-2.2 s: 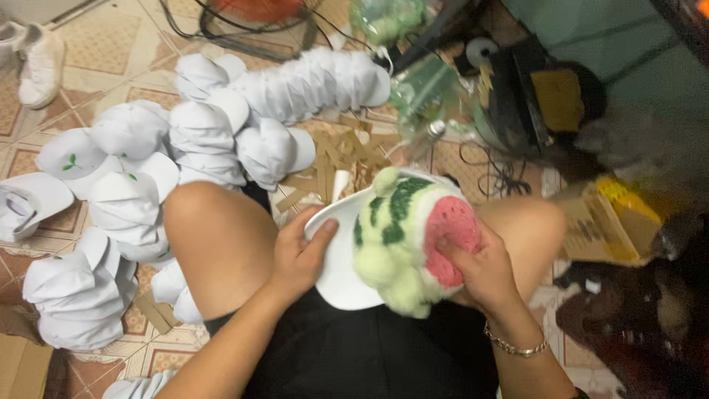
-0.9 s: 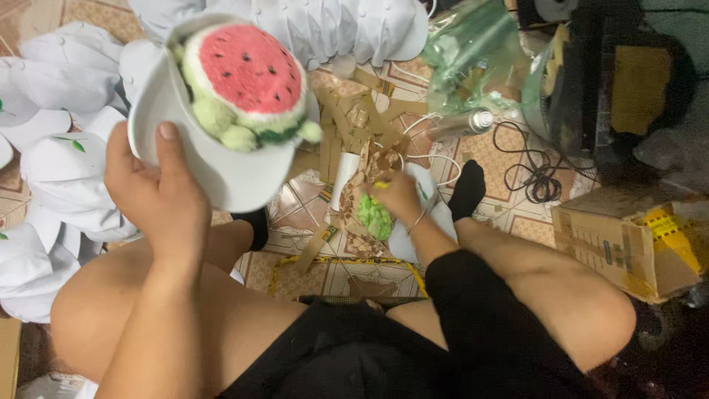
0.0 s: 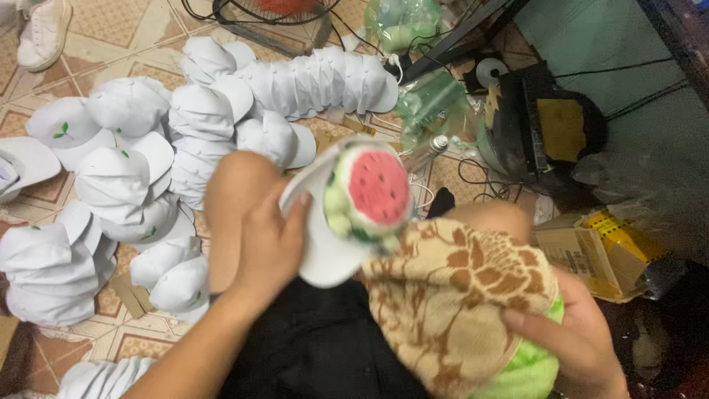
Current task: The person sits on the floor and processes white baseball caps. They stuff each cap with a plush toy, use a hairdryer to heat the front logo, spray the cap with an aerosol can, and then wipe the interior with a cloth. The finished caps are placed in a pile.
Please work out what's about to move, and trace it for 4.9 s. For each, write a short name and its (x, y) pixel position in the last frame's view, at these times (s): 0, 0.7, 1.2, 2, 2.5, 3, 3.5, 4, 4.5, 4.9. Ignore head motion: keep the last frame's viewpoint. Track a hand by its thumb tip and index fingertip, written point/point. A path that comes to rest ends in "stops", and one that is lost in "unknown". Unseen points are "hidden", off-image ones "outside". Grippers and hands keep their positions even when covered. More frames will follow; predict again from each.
white baseball cap with green sprout logo: (330, 219) (316, 234) (289, 227) (288, 249) (298, 242) (290, 262) (318, 244) (319, 251) (320, 251) (308, 243)
watermelon plush toy: (371, 194) (351, 224) hidden hidden hidden hidden hidden hidden hidden hidden
bundle of brown, green and yellow cloths: (465, 305) (343, 305) (335, 278) (347, 251) (349, 237) (339, 258) (370, 235) (373, 234) (375, 233) (357, 241)
left hand: (303, 201)/(305, 192) (301, 262)/(305, 259) (279, 260)/(288, 243) (283, 256)/(283, 232) (288, 295)/(298, 275) (289, 292)/(289, 252) (315, 324)/(304, 250) (336, 322)/(311, 251) (332, 332)/(316, 254) (296, 309)/(302, 245)
right hand: (514, 320)/(479, 273) (330, 319)/(343, 256) (331, 281)/(327, 236) (345, 311)/(341, 274) (306, 282)/(303, 271) (354, 319)/(339, 287) (333, 311)/(331, 301) (347, 298)/(338, 280) (334, 283)/(328, 265) (325, 311)/(310, 299)

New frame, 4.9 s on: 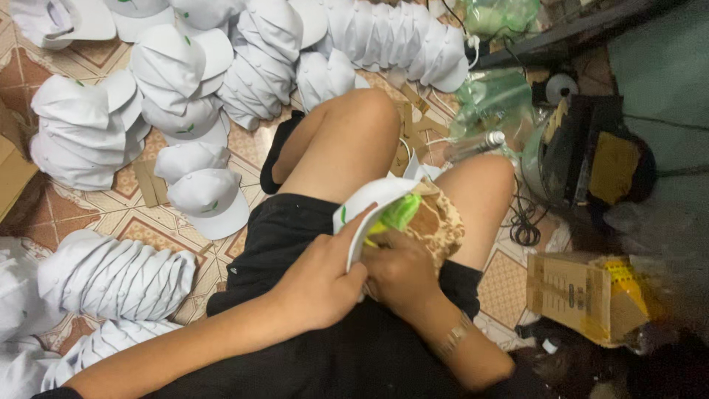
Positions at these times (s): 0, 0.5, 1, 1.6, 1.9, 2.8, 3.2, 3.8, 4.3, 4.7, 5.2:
white baseball cap with green sprout logo: (374, 205) (371, 229) (377, 221) (431, 249) (420, 227) (379, 206) (372, 214) (379, 216) (417, 244) (402, 248) (457, 202)
watermelon plush toy: hidden hidden (430, 203) hidden hidden (425, 230) (433, 231) (444, 217) (421, 200) (404, 186) (383, 169)
bundle of brown, green and yellow cloths: (419, 222) (404, 247) (397, 236) hidden hidden (386, 218) (396, 234) (397, 255) (389, 234) (382, 216) (373, 194)
left hand: (350, 263)/(372, 204) (348, 262)/(368, 225) (363, 265)/(381, 202) (444, 349)/(481, 279) (424, 296)/(460, 255) (348, 238)/(358, 194) (354, 249)/(360, 201) (338, 268)/(354, 236) (369, 310)/(420, 267) (370, 247)/(355, 176) (396, 188)/(366, 155)
right hand: (361, 276)/(353, 259) (441, 224)/(445, 217) (381, 252)/(385, 236) (408, 286)/(406, 261) (433, 291)/(425, 262) (357, 244)/(354, 227) (383, 281)/(407, 250) (408, 216)/(447, 172) (440, 231)/(455, 228) (417, 240)/(446, 231) (446, 203)/(491, 189)

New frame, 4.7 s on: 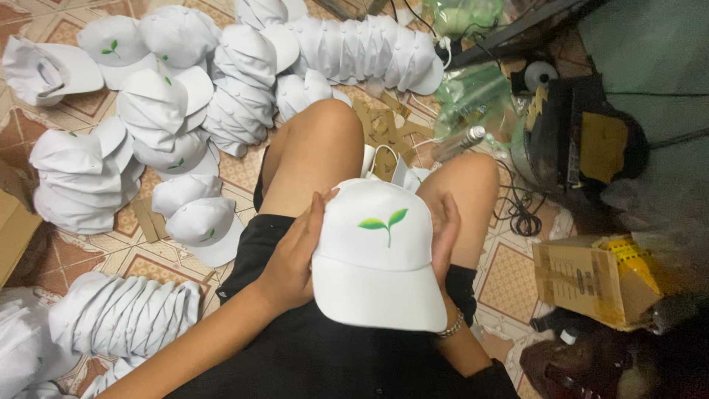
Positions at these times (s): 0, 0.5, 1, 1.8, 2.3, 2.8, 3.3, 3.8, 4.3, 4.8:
white baseball cap with green sprout logo: (377, 249) (425, 196) (404, 69) (323, 33) (347, 42) (376, 28) (411, 8) (407, 31) (409, 43) (394, 55)
watermelon plush toy: (371, 188) (348, 175) hidden hidden hidden hidden hidden hidden hidden outside
bundle of brown, green and yellow cloths: (355, 221) (342, 201) hidden hidden hidden hidden hidden hidden hidden hidden
white hairdryer-like handheld steamer: (369, 163) (369, 163) (369, 163) (369, 163) (361, 170) (483, 110) (601, 88) (563, 101) (542, 114) (555, 121)
left hand: (345, 252)/(316, 187) (363, 192)/(331, 165) (378, 123)/(385, 102) (312, 48)/(306, 40) (333, 68)/(333, 58) (351, 66)/(353, 45) (337, 55)/(360, 22) (341, 64)/(358, 35) (346, 72)/(366, 39) (324, 65)/(350, 35)
right hand: (393, 239)/(419, 226) (416, 198)/(456, 178) (414, 87)/(475, 53) (390, 190)/(394, 177) (365, 191)/(367, 185) (449, 139)/(450, 131) (524, 118)/(524, 114) (488, 122)/(483, 145) (476, 138)/(473, 155) (487, 152)/(481, 156)

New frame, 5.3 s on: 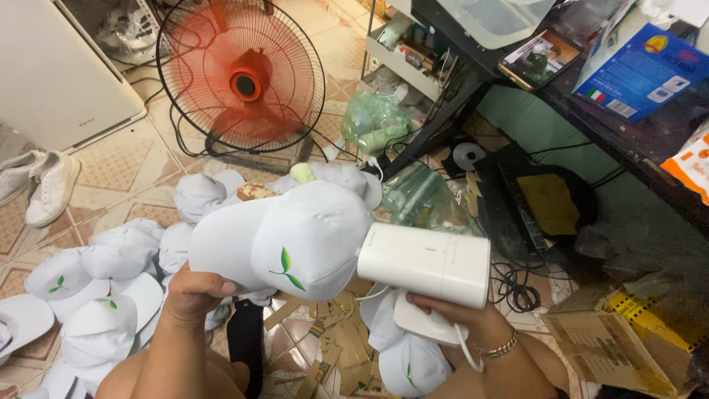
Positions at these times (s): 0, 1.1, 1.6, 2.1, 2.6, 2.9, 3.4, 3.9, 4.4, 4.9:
white baseball cap with green sprout logo: (288, 242) (286, 246) (308, 219) (307, 223) (308, 216) (311, 214) (308, 213) (310, 218) (300, 223) (298, 232)
watermelon plush toy: (301, 173) (293, 186) (277, 197) (261, 208) (254, 210) (254, 207) (256, 202) (262, 201) (268, 183) (289, 174)
bundle of brown, green and yellow cloths: (255, 192) hidden hidden (252, 241) (253, 245) (254, 243) (251, 237) (253, 236) (243, 213) (251, 198)
white hairdryer-like handheld steamer: (424, 274) (419, 264) (424, 247) (383, 265) (388, 257) (384, 263) (401, 245) (398, 252) (403, 249) (415, 245)
left hand: (219, 289)/(251, 236) (226, 283)/(247, 240) (264, 251)/(276, 228) (322, 265)/(322, 246) (336, 266)/(327, 245) (339, 271)/(330, 248) (327, 262)/(326, 243) (317, 270)/(321, 255) (283, 273)/(292, 254) (252, 284)/(273, 244)
right hand: (414, 289)/(405, 281) (414, 283)/(407, 277) (406, 272)/(401, 268) (367, 279)/(366, 276) (362, 281)/(358, 272) (362, 282)/(359, 276) (374, 270)/(367, 263) (378, 269)/(374, 267) (387, 274)/(384, 264) (397, 276)/(391, 271)

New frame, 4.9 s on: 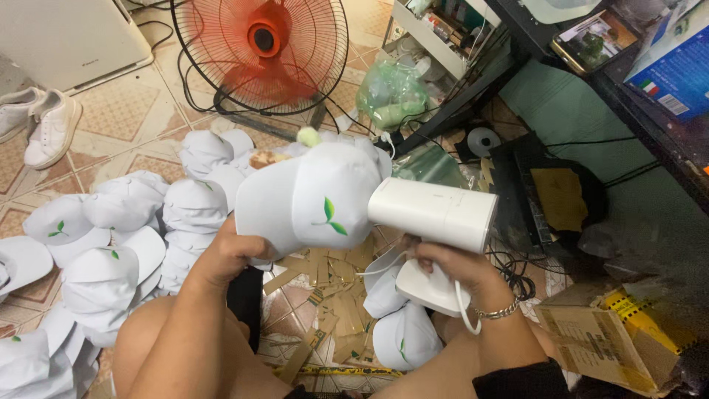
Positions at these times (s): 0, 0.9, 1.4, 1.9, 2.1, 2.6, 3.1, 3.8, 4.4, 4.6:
white baseball cap with green sprout logo: (312, 199) (321, 225) (329, 228) (325, 201) (320, 193) (312, 190) (309, 200) (281, 183) (285, 185) (293, 186)
watermelon plush toy: (308, 137) (328, 172) (326, 178) (308, 154) (306, 141) (285, 146) (273, 186) hidden hidden hidden
bundle of brown, green and yellow cloths: (266, 160) (302, 185) (304, 194) (284, 173) (277, 163) hidden hidden hidden hidden hidden
white hairdryer-like handheld steamer: (432, 224) (399, 237) (397, 238) (414, 214) (415, 221) (419, 224) (393, 237) (389, 228) (336, 268) (338, 274)
left hand: (262, 249)/(285, 210) (284, 266)/(321, 218) (303, 264)/(328, 227) (297, 250)/(314, 204) (284, 255)/(303, 200) (287, 239)/(296, 209) (304, 239)/(306, 210) (276, 224)/(274, 213) (264, 211)/(270, 191) (273, 212)/(277, 193)
right hand: (409, 254)/(403, 248) (398, 265)/(395, 252) (393, 258)/(393, 247) (397, 242)/(395, 239) (398, 247)/(390, 242) (398, 251)/(393, 243) (376, 256)/(376, 257) (374, 234)/(377, 221) (352, 274)/(356, 260) (403, 235)/(424, 239)

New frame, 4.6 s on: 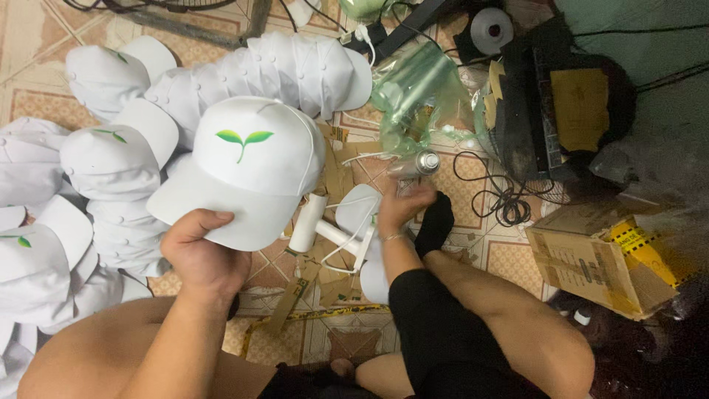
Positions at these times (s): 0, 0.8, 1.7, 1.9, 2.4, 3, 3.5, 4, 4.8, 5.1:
white baseball cap with green sprout logo: (244, 168) (313, 198) outside outside outside outside outside (291, 344) (213, 252) (214, 263)
watermelon plush toy: hidden hidden (264, 385) (265, 382) outside outside outside (192, 331) (155, 236) (160, 241)
bundle of brown, green and yellow cloths: hidden hidden hidden hidden hidden outside outside (188, 395) (139, 272) (142, 275)
aerosol spray can: (413, 167) (469, 373) outside outside outside outside outside (515, 366) (415, 168) (419, 174)
left hand: (219, 216)/(222, 180) (299, 257)/(294, 202) outside outside outside outside outside outside/(308, 388) (222, 296)/(212, 269) (221, 307)/(213, 288)
right hand: (394, 181)/(419, 186) (489, 348)/(558, 278) outside outside outside outside outside (521, 330)/(617, 317) (401, 162)/(432, 155) (344, 191)/(356, 186)

